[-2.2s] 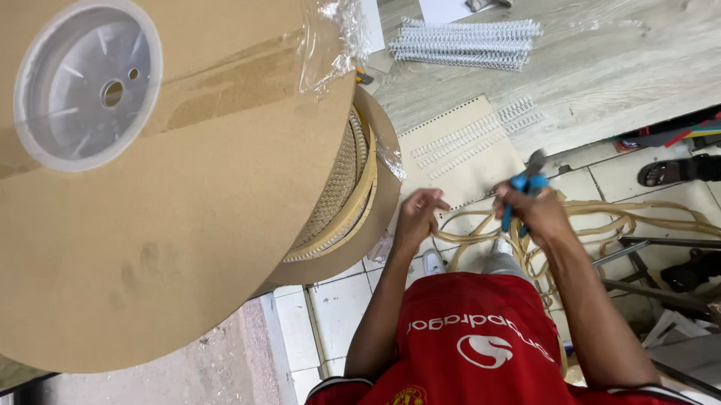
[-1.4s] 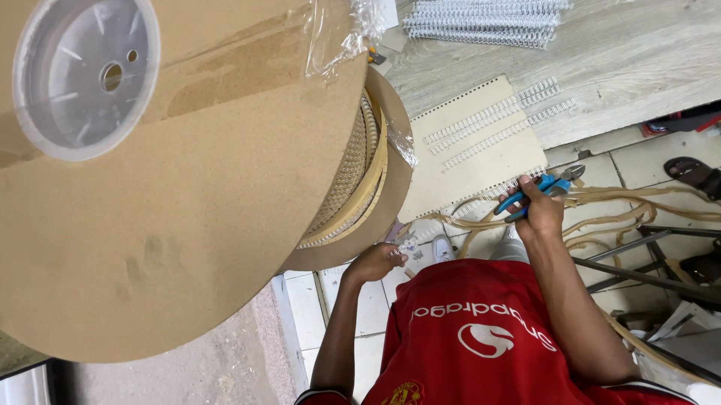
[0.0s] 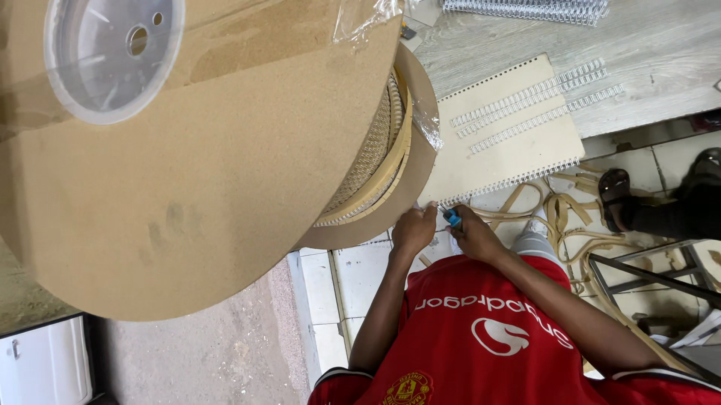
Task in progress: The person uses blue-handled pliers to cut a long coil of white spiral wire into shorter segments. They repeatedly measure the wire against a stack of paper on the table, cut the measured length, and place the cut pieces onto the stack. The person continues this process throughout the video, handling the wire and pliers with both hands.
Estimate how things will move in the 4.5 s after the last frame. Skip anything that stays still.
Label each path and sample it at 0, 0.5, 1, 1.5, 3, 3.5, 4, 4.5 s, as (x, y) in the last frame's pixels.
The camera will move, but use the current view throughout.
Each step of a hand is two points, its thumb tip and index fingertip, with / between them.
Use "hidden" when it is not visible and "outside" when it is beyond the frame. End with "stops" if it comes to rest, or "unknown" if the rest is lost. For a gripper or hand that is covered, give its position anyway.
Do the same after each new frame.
blue-handled pliers: (452, 218) (466, 226) (577, 169) (581, 229) hidden hidden (709, 286) (656, 180)
white spiral wire segment: (509, 183) (511, 182) hidden hidden (488, 207) (567, 231) (574, 139) (559, 133)
left hand: (434, 203)/(432, 224) (440, 207)/(432, 238) (446, 195)/(458, 199) (436, 211)/(445, 211) (493, 214)/(487, 207) (572, 235)/(571, 232) (588, 137)/(583, 144) (541, 143)/(541, 142)
right hand: (450, 228)/(449, 214) (456, 235)/(464, 231) (572, 148)/(562, 162) (576, 212)/(567, 220) unknown

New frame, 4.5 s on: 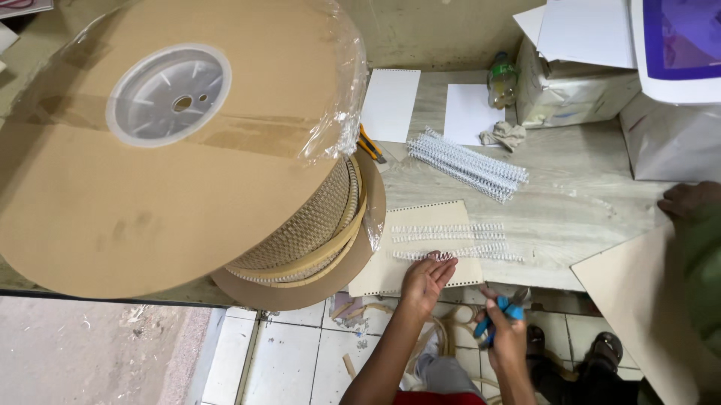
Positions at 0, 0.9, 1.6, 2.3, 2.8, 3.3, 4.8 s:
blue-handled pliers: (504, 312) (507, 266) (518, 252) (521, 252) (520, 251) (514, 251) hidden
bunch of white spiral wire segments: (451, 234) (451, 234) (435, 208) (428, 188) (440, 179) (452, 167) hidden
left hand: (436, 259)/(437, 258) (452, 256)/(452, 253) (443, 200)/(446, 200) (428, 170)/(419, 170) (429, 175)/(423, 176) (438, 135)/(426, 157) (196, 305)/(197, 310)
right hand: (488, 302)/(486, 293) (494, 262)/(491, 257) (504, 249)/(500, 243) (507, 248)/(501, 241) (507, 247)/(501, 241) (504, 242)/(494, 246) (262, 334)/(261, 331)

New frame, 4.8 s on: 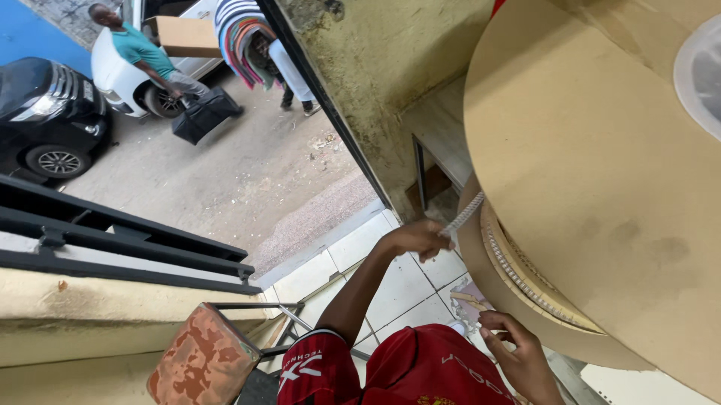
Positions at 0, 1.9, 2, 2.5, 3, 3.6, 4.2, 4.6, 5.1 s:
long white spiral wire strand: (463, 216) outside outside outside outside outside outside outside outside
left hand: (453, 247)/(447, 249) outside outside outside unknown
right hand: (484, 330)/(478, 321) outside outside (582, 366)/(579, 362) (534, 400)/(536, 387) outside outside outside outside

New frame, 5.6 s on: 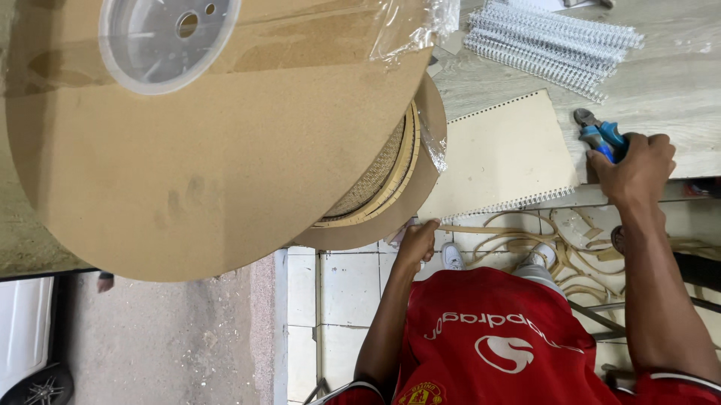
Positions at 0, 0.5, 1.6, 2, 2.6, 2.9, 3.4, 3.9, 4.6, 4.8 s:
blue-handled pliers: (600, 135) (466, 244) (551, 212) (569, 208) (569, 211) (568, 209) (607, 189) (534, 215) (574, 204) (575, 203)
long white spiral wire strand: (484, 209) (457, 218) (441, 261) (437, 254) (441, 257) (443, 254) (466, 242) (490, 229) (490, 209) (490, 209)
white spiral wire segment: hidden (508, 203) (508, 205) (509, 205) (508, 206) (505, 206) (520, 147) stops
left hand: (437, 221)/(426, 240) (431, 220)/(440, 236) (442, 221)/(442, 229) (442, 218)/(444, 224) (441, 217)/(437, 221) (445, 222)/(446, 223) (464, 188)/(454, 175) (487, 235)/(490, 241) (431, 222)/(428, 242) (433, 217)/(425, 241)
right hand: (589, 152)/(625, 139) (469, 261)/(461, 241) (542, 195)/(534, 205) (560, 186)/(555, 196) (570, 188)/(559, 202) (557, 191)/(557, 198) (579, 174)/(579, 178) (513, 214)/(517, 223) (557, 188)/(572, 199) (557, 188)/(575, 198)

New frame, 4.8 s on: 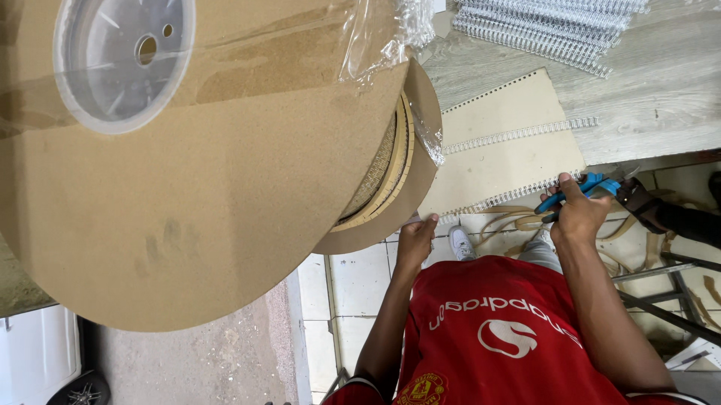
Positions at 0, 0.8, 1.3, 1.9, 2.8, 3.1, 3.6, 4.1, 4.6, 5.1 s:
blue-handled pliers: (584, 189) (537, 213) (459, 230) (538, 212) (576, 194) (573, 191) (573, 198) (600, 170) (517, 213) (595, 187)
long white spiral wire strand: (493, 201) (488, 200) (446, 254) (443, 259) (443, 253) (443, 247) (452, 231) (472, 229) (493, 227) (488, 206)
white spiral wire segment: hidden hidden (513, 195) (512, 191) (512, 193) (511, 193) (518, 216) (526, 143) (526, 137) (526, 137)
left hand: (435, 214)/(429, 239) (435, 215)/(448, 232) (432, 217)/(442, 229) (442, 213)/(442, 222) (444, 212)/(445, 218) (444, 211)/(449, 214) (469, 226)/(478, 220) (462, 162)/(458, 149) (493, 214)/(494, 222) (432, 249)/(429, 259)
right hand: (563, 174)/(583, 183) (517, 217)/(521, 219) (465, 243)/(462, 227) (516, 201)/(519, 217) (569, 174)/(564, 182) (564, 172)/(560, 178) (561, 180)/(565, 189) (581, 159)/(577, 158) (497, 223)/(503, 225) (567, 171)/(579, 183)

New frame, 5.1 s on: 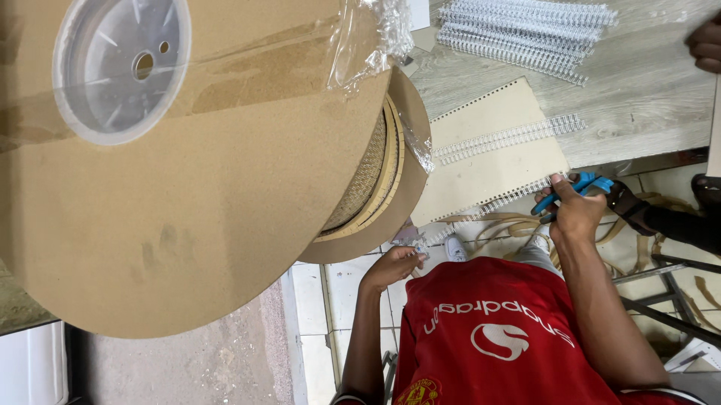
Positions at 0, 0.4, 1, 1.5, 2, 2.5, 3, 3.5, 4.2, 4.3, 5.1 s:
blue-handled pliers: (579, 189) (574, 189) (468, 245) (453, 231) (452, 238) (526, 205) (549, 198) (554, 198) (530, 211) (497, 231) (573, 188)
long white spiral wire strand: (479, 210) (483, 204) (480, 207) (432, 258) (437, 265) (440, 264) (437, 263) (437, 259) (497, 213) (495, 213) (477, 207)
white spiral wire segment: hidden hidden hidden (502, 198) (504, 198) (498, 198) (504, 197) (502, 198) (512, 142) stops
left hand: (426, 255)/(424, 265) (426, 226)/(412, 247) (429, 230)/(435, 248) (429, 229)/(435, 231) (435, 224)/(434, 235) (436, 223)/(439, 230) (438, 219)/(441, 224) (440, 224)/(444, 226) (487, 200)/(496, 206) (487, 205)/(506, 224) (416, 241)/(414, 255)
right hand: (552, 174)/(564, 185) (551, 175)/(563, 185) (466, 256)/(466, 242) (459, 245)/(456, 228) (450, 251)/(454, 246) (505, 197)/(507, 209) (539, 179)/(539, 188) (541, 182)/(540, 189) (505, 218)/(506, 219) (481, 246)/(483, 253) (548, 177)/(567, 187)

